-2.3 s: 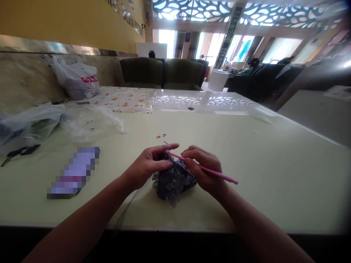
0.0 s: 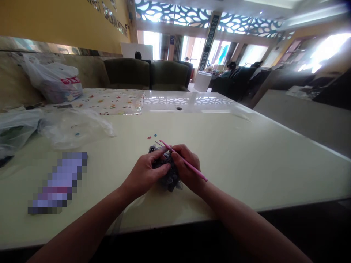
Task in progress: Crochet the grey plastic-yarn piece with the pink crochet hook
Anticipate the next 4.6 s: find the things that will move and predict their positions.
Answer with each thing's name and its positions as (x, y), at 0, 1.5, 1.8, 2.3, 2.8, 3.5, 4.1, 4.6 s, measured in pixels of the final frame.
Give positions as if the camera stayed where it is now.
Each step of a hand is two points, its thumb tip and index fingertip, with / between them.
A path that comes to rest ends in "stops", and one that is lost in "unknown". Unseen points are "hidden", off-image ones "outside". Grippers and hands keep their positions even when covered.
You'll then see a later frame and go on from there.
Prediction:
grey plastic-yarn crochet piece: (167, 170) (167, 168) (167, 168) (166, 165) (167, 164) (164, 166) (159, 167) (158, 167)
left hand: (171, 164)/(172, 147) (167, 162)/(165, 135) (165, 163)/(166, 139) (163, 161)/(167, 144) (162, 159)/(164, 140) (160, 159)/(160, 158) (156, 161)/(159, 159) (156, 161)/(158, 159)
right hand: (173, 153)/(169, 152) (178, 151)/(176, 155) (174, 150)/(172, 156) (174, 149)/(173, 155) (177, 149)/(175, 154) (176, 153)/(170, 157) (174, 158)/(168, 161) (173, 158)/(166, 160)

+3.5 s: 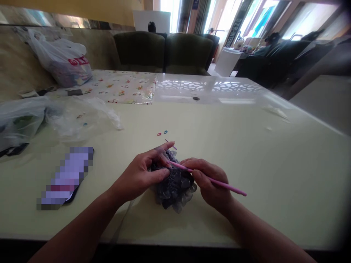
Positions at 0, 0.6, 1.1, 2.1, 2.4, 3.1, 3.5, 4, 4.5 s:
pink crochet hook: (206, 179) (206, 182) (204, 184) (206, 186) (208, 181) (201, 188) (197, 191) (194, 193) (187, 190)
grey plastic-yarn crochet piece: (174, 183) (168, 185) (167, 184) (170, 187) (167, 187) (167, 175) (167, 174) (168, 176) (171, 191)
left hand: (171, 173)/(171, 171) (165, 174)/(169, 173) (165, 173)/(168, 172) (167, 177)/(173, 170) (162, 175)/(165, 173) (165, 165)/(165, 163) (166, 165)/(165, 160) (168, 163)/(169, 148) (175, 166)/(167, 145)
right hand: (192, 169)/(183, 172) (189, 176)/(181, 179) (187, 176)/(179, 177) (190, 178)/(181, 177) (189, 175)/(184, 182) (184, 173)/(179, 178) (182, 172)/(179, 180) (181, 171)/(180, 181) (183, 169)/(181, 182)

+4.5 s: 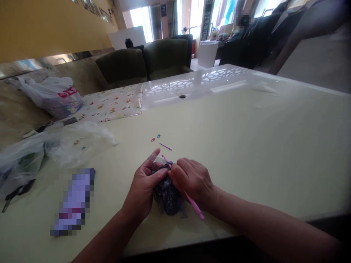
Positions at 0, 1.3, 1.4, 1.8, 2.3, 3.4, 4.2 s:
pink crochet hook: (183, 188) (197, 170) (195, 171) (191, 180) (189, 179) (190, 175) (186, 183)
grey plastic-yarn crochet piece: (168, 192) (173, 188) (172, 189) (170, 198) (169, 200) (173, 194) (169, 195)
left hand: (167, 167)/(159, 149) (171, 170)/(173, 160) (170, 170)/(172, 156) (175, 179)/(177, 157) (175, 176)/(174, 166) (174, 172)/(158, 143) (172, 171)/(165, 147)
right hand: (175, 169)/(177, 181) (179, 163)/(184, 171) (179, 164)/(182, 172) (174, 172)/(177, 180) (173, 173)/(173, 179) (173, 173)/(179, 180) (172, 168)/(176, 176)

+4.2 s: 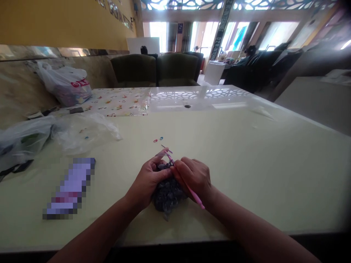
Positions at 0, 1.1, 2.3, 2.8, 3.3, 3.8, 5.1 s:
pink crochet hook: (185, 182) (193, 173) (195, 177) (201, 174) (197, 174) stops
grey plastic-yarn crochet piece: (168, 191) (171, 194) (176, 193) (177, 186) (174, 185) (176, 179) (175, 190)
left hand: (175, 169)/(169, 148) (177, 178)/(180, 157) (176, 175)/(174, 153) (159, 155)/(172, 155) (174, 176)/(172, 149) (160, 158)/(163, 147) (170, 174)/(165, 141)
right hand: (174, 166)/(177, 175) (177, 169)/(172, 165) (181, 170)/(172, 170) (186, 162)/(179, 162) (184, 162)/(177, 160) (185, 161)/(179, 161) (185, 165)/(177, 166)

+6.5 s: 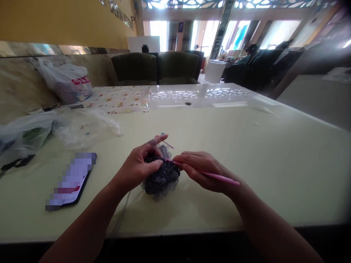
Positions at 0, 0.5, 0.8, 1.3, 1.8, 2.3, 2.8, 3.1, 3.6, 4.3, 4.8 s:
pink crochet hook: (201, 172) (202, 166) (202, 166) (201, 171) (194, 179) (193, 178) (192, 180) (193, 177) (192, 176) (193, 176) (191, 171)
left hand: (164, 162)/(169, 155) (165, 159)/(169, 144) (164, 160)/(164, 158) (165, 159)/(167, 141) (164, 155)/(164, 139) (166, 154)/(165, 138) (164, 154)/(163, 138) (164, 153)/(160, 135) (160, 151)/(159, 136) (165, 156)/(164, 138) (168, 160)/(168, 143)
right hand: (183, 166)/(173, 168) (184, 159)/(175, 160) (185, 163)/(176, 167) (182, 165)/(174, 167) (177, 165)/(171, 167) (177, 166)/(170, 162) (177, 165)/(170, 160) (177, 165)/(169, 161) (177, 165)/(169, 160) (176, 165)/(168, 164) (178, 160)/(171, 160)

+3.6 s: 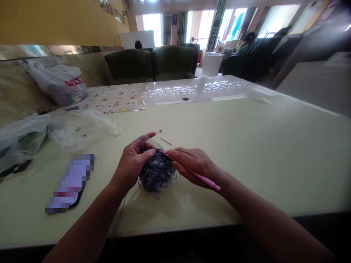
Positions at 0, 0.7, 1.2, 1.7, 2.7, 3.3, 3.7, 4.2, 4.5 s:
pink crochet hook: (191, 172) (191, 172) (189, 167) (188, 164) (189, 169) (191, 169) (194, 167) (200, 165) (201, 170)
grey plastic-yarn crochet piece: (157, 172) (160, 175) (165, 178) (168, 183) (170, 188) (172, 189) (171, 185) (170, 191) (168, 187)
left hand: (157, 149)/(156, 133) (162, 153)/(161, 135) (166, 157)/(165, 140) (170, 159)/(169, 141) (169, 165)/(171, 147) (171, 166)/(168, 151) (168, 163)/(167, 150) (167, 167)/(169, 154) (166, 162)/(165, 151)
right hand: (174, 161)/(166, 157) (174, 162)/(166, 161) (176, 156)/(168, 157) (172, 163)/(174, 160) (174, 169)/(175, 165) (173, 168)/(175, 166) (174, 159)/(174, 164) (180, 169)/(187, 180) (175, 168)/(180, 177)

